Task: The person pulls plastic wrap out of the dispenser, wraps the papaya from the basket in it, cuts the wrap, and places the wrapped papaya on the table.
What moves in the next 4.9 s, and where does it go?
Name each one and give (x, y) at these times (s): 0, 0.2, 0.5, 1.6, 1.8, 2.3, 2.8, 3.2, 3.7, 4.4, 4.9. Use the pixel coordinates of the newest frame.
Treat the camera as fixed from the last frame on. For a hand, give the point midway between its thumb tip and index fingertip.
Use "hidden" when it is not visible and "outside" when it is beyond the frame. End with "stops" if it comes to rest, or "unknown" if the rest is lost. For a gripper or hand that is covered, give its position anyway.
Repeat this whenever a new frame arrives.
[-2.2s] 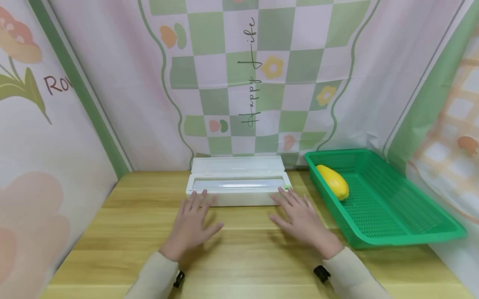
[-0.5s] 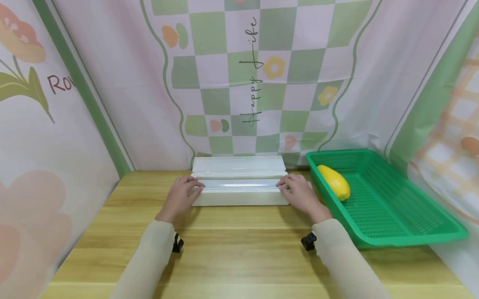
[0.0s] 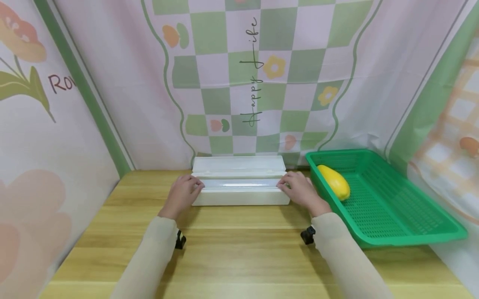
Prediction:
clear plastic wrap sheet: (240, 185) (240, 185) (241, 185) (240, 184) (240, 183) (240, 180) (240, 178) (240, 176) (240, 173) (240, 169) (240, 166)
left hand: (213, 186) (214, 186) (213, 185) (213, 182) (213, 181) (212, 177) (210, 173) (209, 169) (207, 164) (204, 156) (203, 149)
right hand: (288, 186) (288, 185) (288, 184) (287, 181) (288, 179) (290, 175) (291, 171) (292, 168) (293, 163) (296, 156) (298, 149)

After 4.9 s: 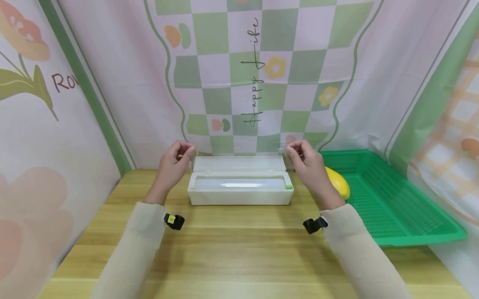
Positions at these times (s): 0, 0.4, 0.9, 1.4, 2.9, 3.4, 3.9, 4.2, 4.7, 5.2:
clear plastic wrap sheet: (240, 165) (240, 161) (240, 158) (240, 155) (240, 145) (241, 147) (242, 153) (242, 157) (243, 166) (243, 176)
left hand: (204, 148) (202, 142) (200, 136) (196, 129) (190, 112) (188, 116) (188, 130) (189, 136) (192, 145) (199, 157)
right hand: (298, 149) (300, 144) (302, 137) (304, 131) (312, 111) (316, 117) (321, 133) (321, 142) (319, 156) (315, 165)

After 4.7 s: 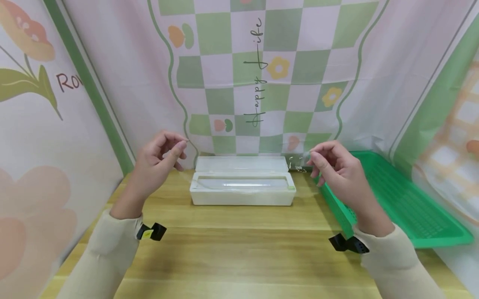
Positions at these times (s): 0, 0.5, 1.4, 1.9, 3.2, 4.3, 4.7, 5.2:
clear plastic wrap sheet: (245, 166) (246, 177) (245, 204) (246, 214) (245, 238) (245, 246) stops
left hand: (195, 145) (202, 157) (206, 197) (205, 219) (209, 261) (218, 255) stops
right hand: (322, 157) (318, 166) (312, 197) (310, 224) (308, 269) (303, 273) (305, 259) (317, 209)

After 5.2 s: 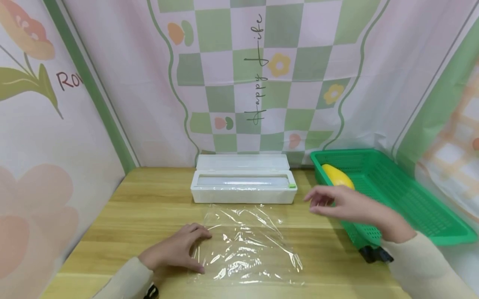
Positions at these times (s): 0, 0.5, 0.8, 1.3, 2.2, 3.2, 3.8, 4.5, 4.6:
yellow papaya: (338, 178) (338, 178) (338, 178) (338, 183) (342, 177) (291, 176) (256, 218) (241, 234) (241, 234)
right hand: (318, 207) (342, 172) (349, 173) (358, 185) (362, 177) (312, 176) (277, 216) (262, 229) (261, 229)

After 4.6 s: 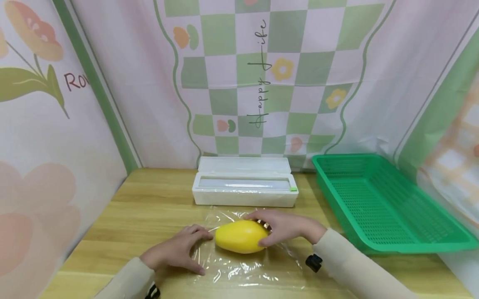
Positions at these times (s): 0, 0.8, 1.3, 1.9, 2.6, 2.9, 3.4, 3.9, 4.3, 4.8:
clear plastic wrap sheet: (246, 257) (246, 257) (246, 257) (246, 258) (246, 255) (246, 249) (248, 242) (250, 235) (248, 232) (247, 230)
left hand: (219, 254) (220, 254) (218, 254) (213, 280) (211, 281) (210, 276) (213, 255) (215, 241) (218, 229) (224, 216)
right hand: (262, 232) (263, 232) (270, 229) (299, 277) (308, 285) (308, 275) (306, 258) (305, 245) (296, 232) (291, 226)

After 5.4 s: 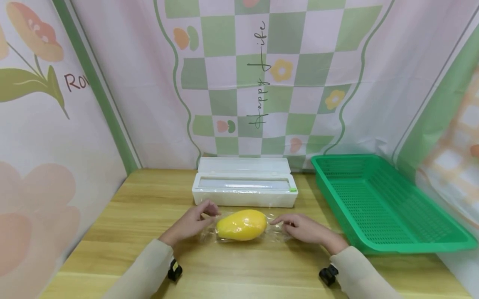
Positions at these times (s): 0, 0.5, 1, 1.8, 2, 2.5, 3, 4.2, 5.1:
yellow papaya: (242, 225) (242, 226) (243, 226) (243, 231) (244, 237) (244, 235) (245, 230) (246, 220) (244, 212)
clear plastic wrap sheet: (245, 224) (245, 224) (245, 224) (245, 225) (245, 229) (245, 228) (246, 224) (246, 217) (244, 210)
left hand: (227, 215) (235, 218) (239, 223) (241, 230) (242, 235) (241, 234) (242, 225) (238, 216) (237, 210)
right hand: (287, 224) (284, 214) (270, 222) (269, 225) (270, 229) (272, 228) (269, 233) (270, 218) (268, 208)

